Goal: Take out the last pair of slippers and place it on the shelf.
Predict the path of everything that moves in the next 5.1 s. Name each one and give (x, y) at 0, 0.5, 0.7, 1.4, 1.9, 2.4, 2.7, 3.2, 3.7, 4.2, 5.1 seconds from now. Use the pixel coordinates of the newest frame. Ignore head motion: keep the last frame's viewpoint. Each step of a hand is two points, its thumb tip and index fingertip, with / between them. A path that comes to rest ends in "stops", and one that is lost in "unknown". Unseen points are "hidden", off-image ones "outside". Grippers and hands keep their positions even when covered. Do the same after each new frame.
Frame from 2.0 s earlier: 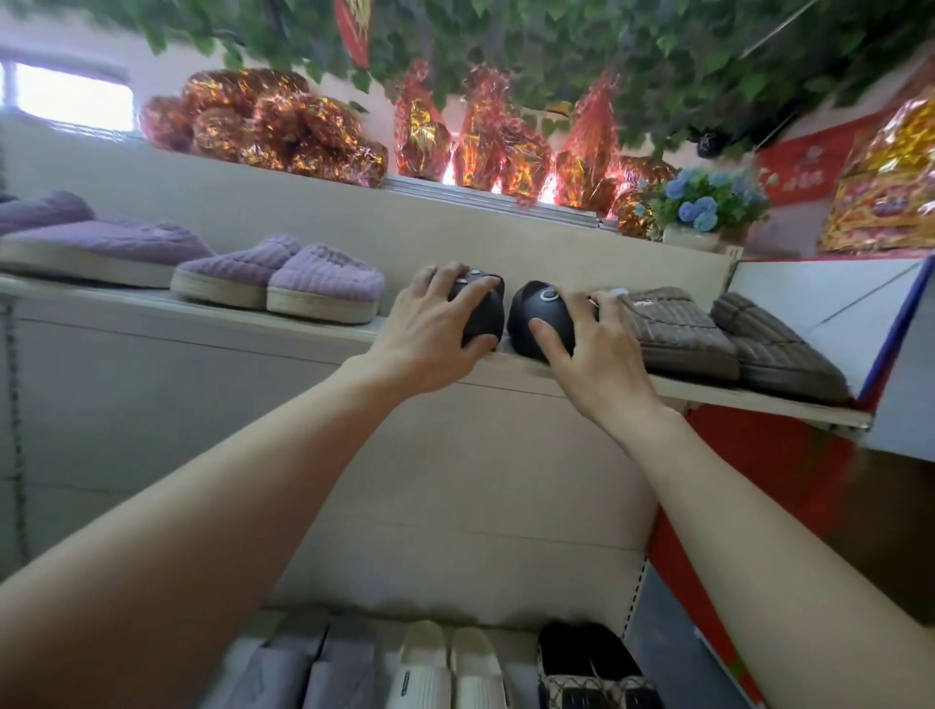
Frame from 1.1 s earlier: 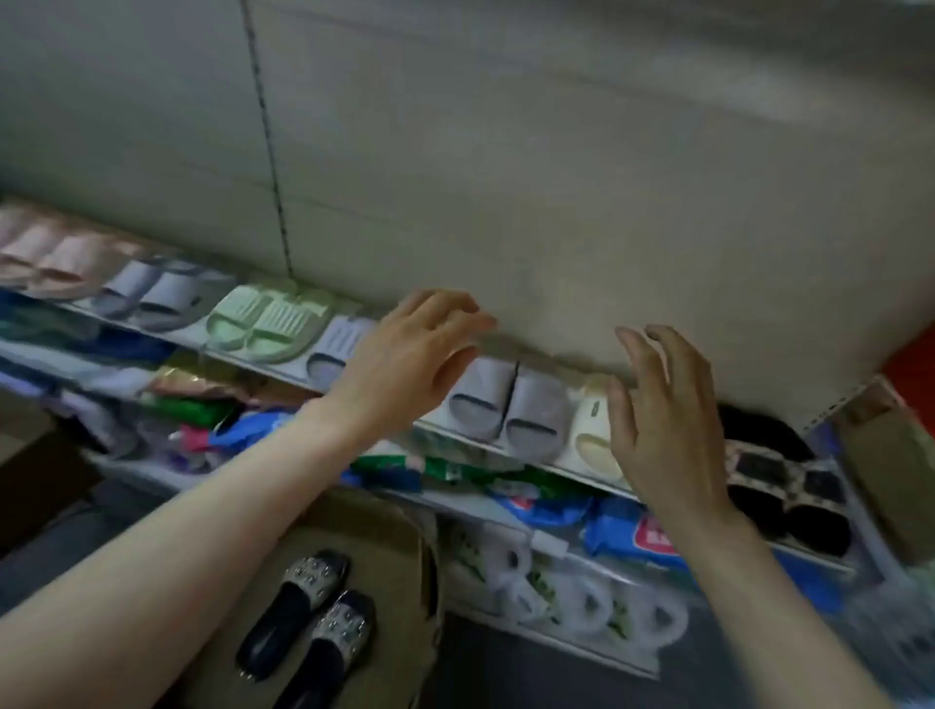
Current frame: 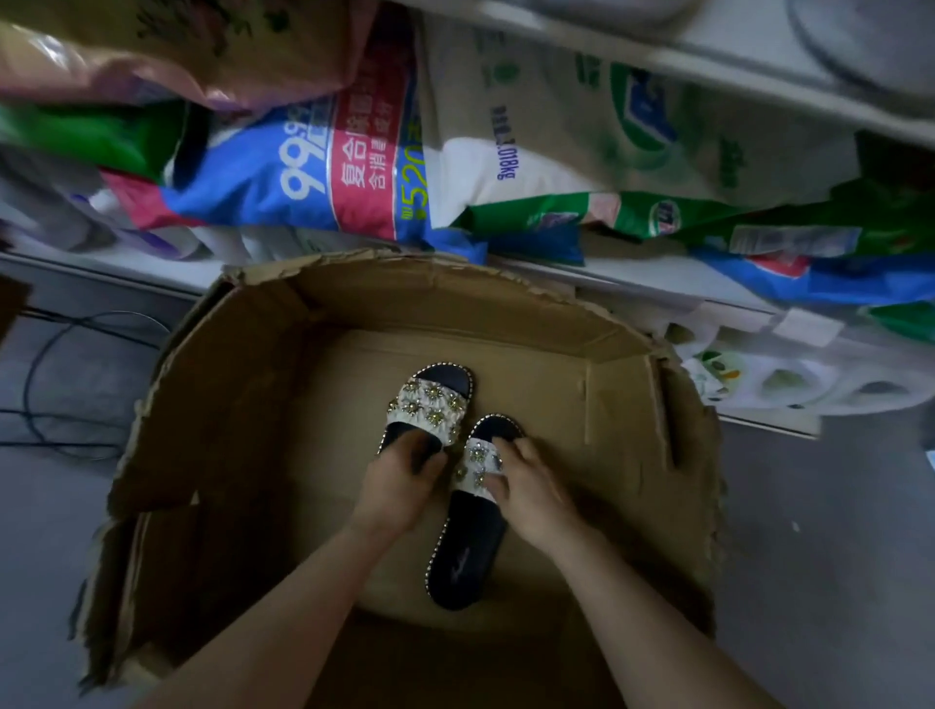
black slide with pearl-flower strap: (424, 417) (422, 378) (418, 377) (463, 442) (464, 457) (488, 516) (660, 605) hidden outside outside outside
black slide with pearl-flower strap: (472, 512) (435, 505) (432, 503) (386, 457) (387, 457) (394, 501) (436, 562) hidden outside outside outside
left hand: (443, 455)/(437, 450) (436, 398)/(427, 374) (412, 452)/(400, 448) (380, 500)/(342, 448) (399, 491)/(378, 453) (398, 542)/(385, 503) (418, 690)/(399, 510) unknown
right hand: (484, 471)/(496, 434) (484, 497)/(492, 493) (501, 424)/(491, 383) (461, 458)/(501, 412) (461, 491)/(501, 439) (485, 508)/(518, 459) (642, 602)/(671, 495) outside outside outside outside

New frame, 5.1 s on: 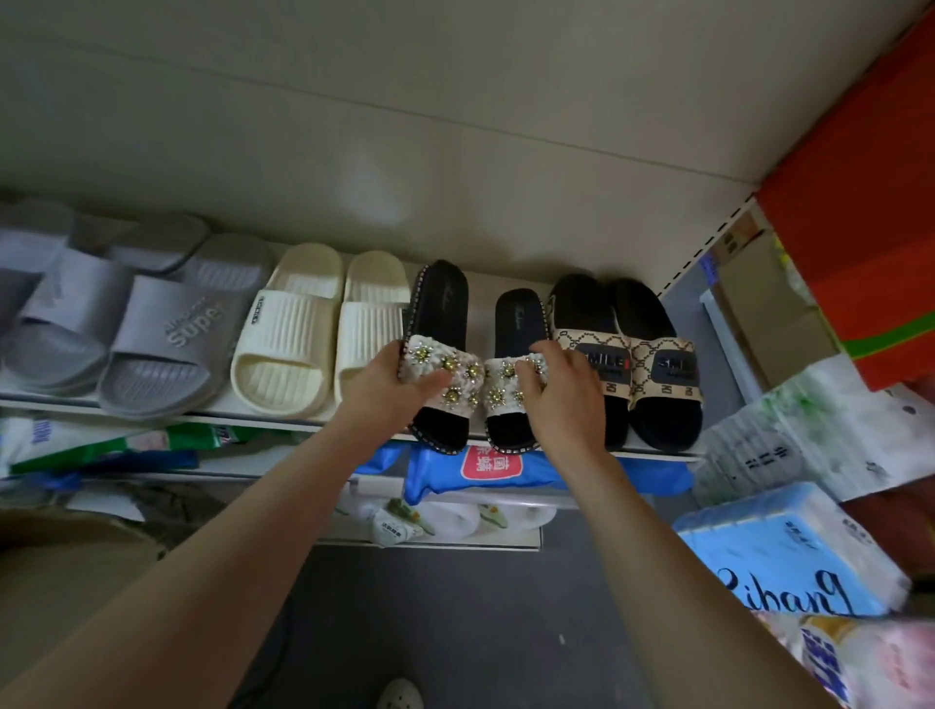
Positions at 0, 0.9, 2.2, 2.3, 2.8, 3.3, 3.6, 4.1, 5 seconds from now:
black slide with pearl-flower strap: (517, 370) (521, 350) (513, 351) (516, 351) (522, 354) (532, 352) stops
black slide with pearl-flower strap: (438, 358) (462, 362) (450, 343) (452, 343) (466, 341) (479, 339) (471, 337) stops
black slide with beige patterned strap: (590, 355) (590, 355) (590, 355) (590, 355) (590, 355) (590, 355) (610, 365) stops
black slide with beige patterned strap: (657, 365) (657, 365) (657, 365) (657, 365) (657, 365) (657, 365) (668, 365) (678, 375) (672, 373)
left hand: (455, 368)/(426, 351) (453, 392)/(453, 327) (439, 389)/(455, 320) (448, 382)/(469, 316) (463, 378)/(488, 324) (479, 386)/(506, 321) (623, 405)/(629, 327) (614, 396)/(639, 324) (336, 383)/(333, 308)
right hand: (525, 363)/(536, 346) (517, 376)/(535, 336) (513, 388)/(526, 319) (524, 392)/(527, 323) (543, 397)/(533, 334) (575, 382)/(572, 323) (694, 416)/(688, 339) (692, 414)/(689, 345) (390, 369)/(396, 291)

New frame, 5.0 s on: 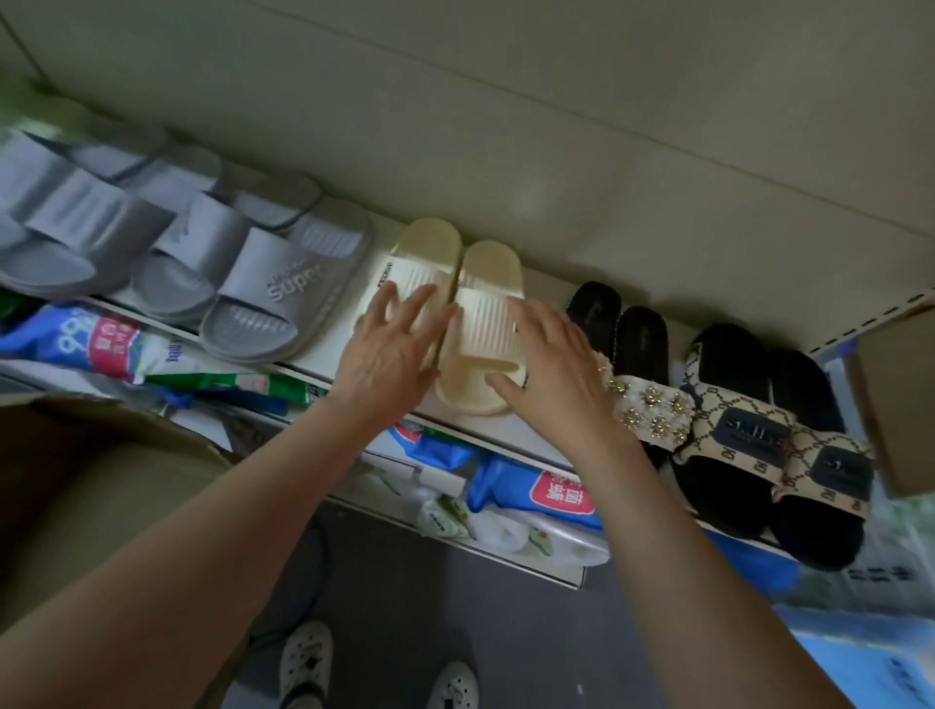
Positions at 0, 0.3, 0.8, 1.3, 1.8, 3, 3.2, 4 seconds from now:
gray slide with Super lettering: (207, 251) (207, 251) (207, 251) (240, 245) (218, 252) stops
gray slide with Super lettering: (280, 285) (280, 285) (280, 285) (302, 288) (293, 270) stops
left hand: (433, 375)/(448, 300) (429, 337)/(431, 251) (320, 303)/(322, 231) (215, 304)/(223, 253) (85, 270)/(89, 211) outside outside outside
right hand: (490, 374)/(515, 297) (458, 356)/(480, 282) (407, 323)/(422, 247) (291, 312)/(298, 234) (177, 261)/(183, 197) (18, 211)/(11, 152) outside outside

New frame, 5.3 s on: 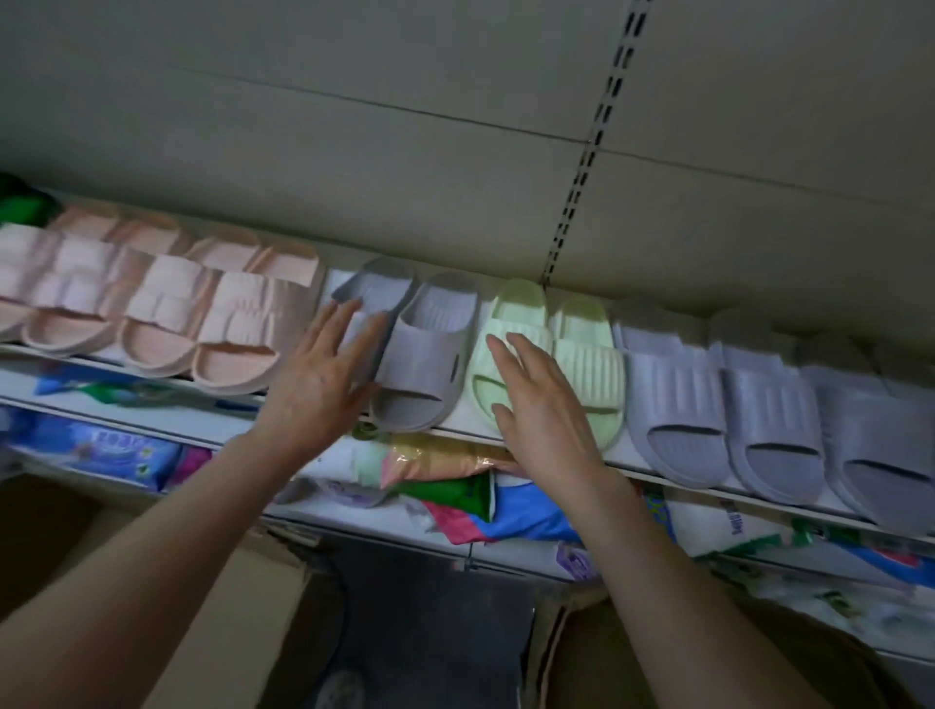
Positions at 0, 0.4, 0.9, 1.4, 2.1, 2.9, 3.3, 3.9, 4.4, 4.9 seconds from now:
left hand: (371, 384)/(373, 313) (347, 366)/(366, 293) (316, 379)/(338, 311) (155, 355)/(161, 272) (135, 302)/(164, 245) (15, 306)/(5, 230) (12, 288)/(17, 224) outside outside outside
right hand: (503, 403)/(497, 334) (402, 386)/(413, 309) (425, 386)/(412, 300) (251, 357)/(238, 275) (267, 338)/(241, 266) (84, 308)/(67, 228) (98, 311)/(71, 232) outside outside outside

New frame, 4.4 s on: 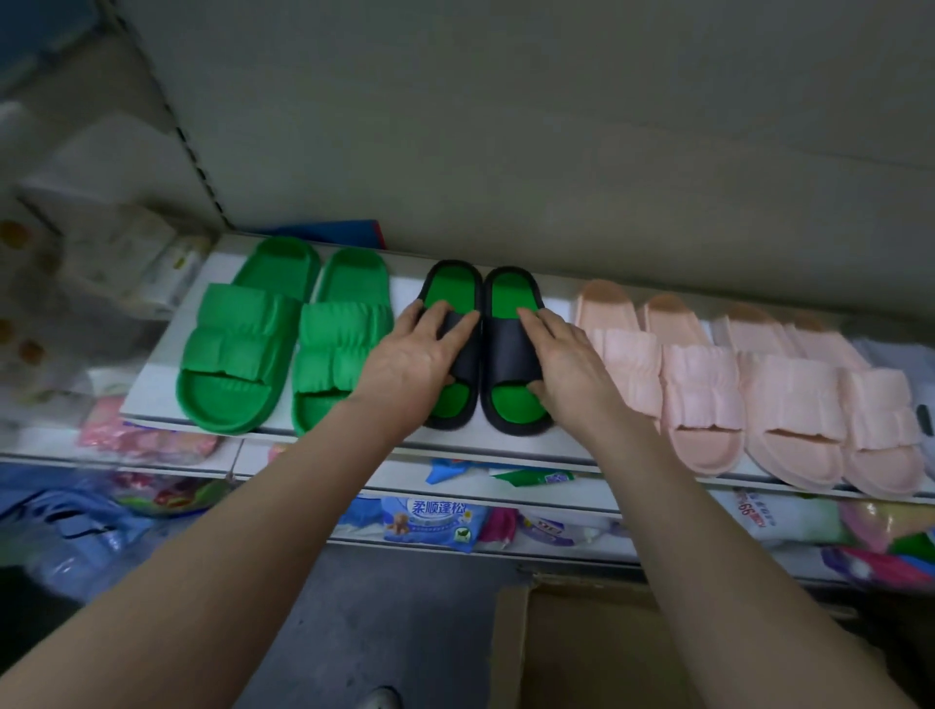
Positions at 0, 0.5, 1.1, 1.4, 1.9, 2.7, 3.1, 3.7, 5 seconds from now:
black slide with green insole: (450, 344) (407, 316) stops
black slide with green insole: (514, 349) (489, 351) (486, 321) stops
left hand: (449, 364)/(471, 299) (401, 377)/(405, 292) (309, 357)/(279, 271) (277, 366)/(249, 289) (221, 397)/(220, 334) unknown
right hand: (544, 379)/(525, 304) (515, 386)/(490, 294) (322, 377)/(340, 296) (312, 381)/(321, 288) (385, 405)/(370, 320) unknown

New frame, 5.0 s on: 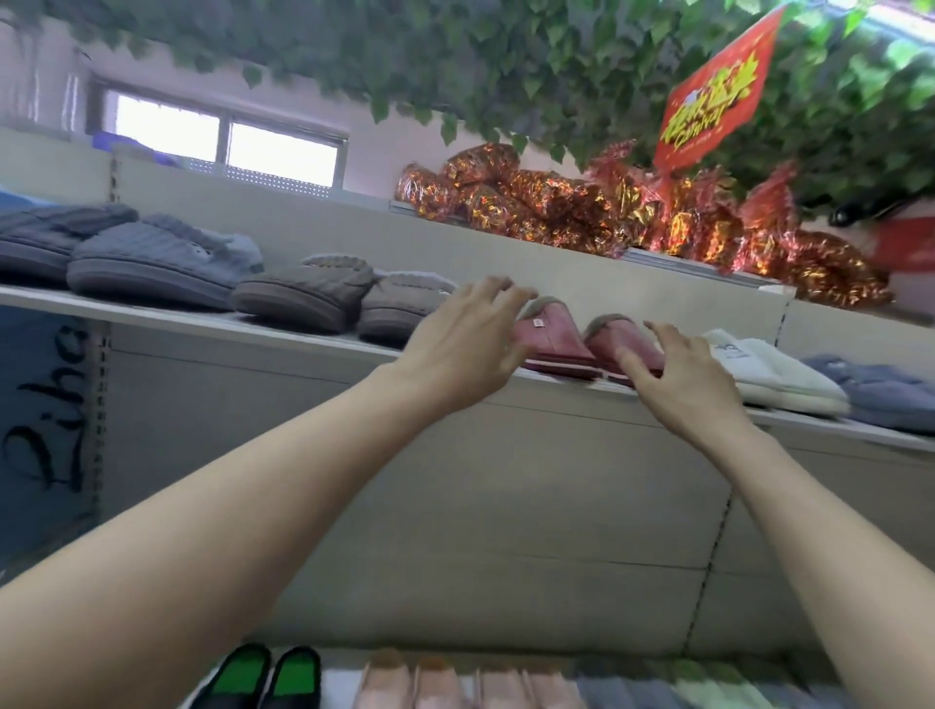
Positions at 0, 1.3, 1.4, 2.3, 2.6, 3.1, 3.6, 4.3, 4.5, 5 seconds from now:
maroon cotton slipper: (624, 349) (589, 347) (589, 347) (589, 347) (589, 347) (589, 347) (589, 347) hidden hidden hidden
white cotton slipper: (738, 368) (738, 368) (743, 370) (713, 358) (688, 362) (688, 362) (688, 362) (688, 362) (688, 362) hidden
white cotton slipper: (796, 380) (785, 376) (789, 377) (764, 376) stops
blue-gray cotton slipper: (862, 392) (862, 392) (862, 392) (862, 392) (879, 399) (852, 387) (874, 392) (919, 403) stops
blue-gray cotton slipper: (909, 398) (909, 398) (909, 398) (909, 398) (897, 393) (886, 393) (906, 398) outside stops
left hand: (533, 340)/(533, 284) (723, 372)/(720, 328) (779, 388)/(765, 343) (778, 386)/(763, 356) outside/(923, 359) outside/(920, 403) outside/(930, 403) outside outside outside
right hand: (623, 351)/(646, 327) (817, 381)/(822, 350) (818, 396)/(815, 360) (877, 390)/(870, 359) outside outside outside outside outside outside

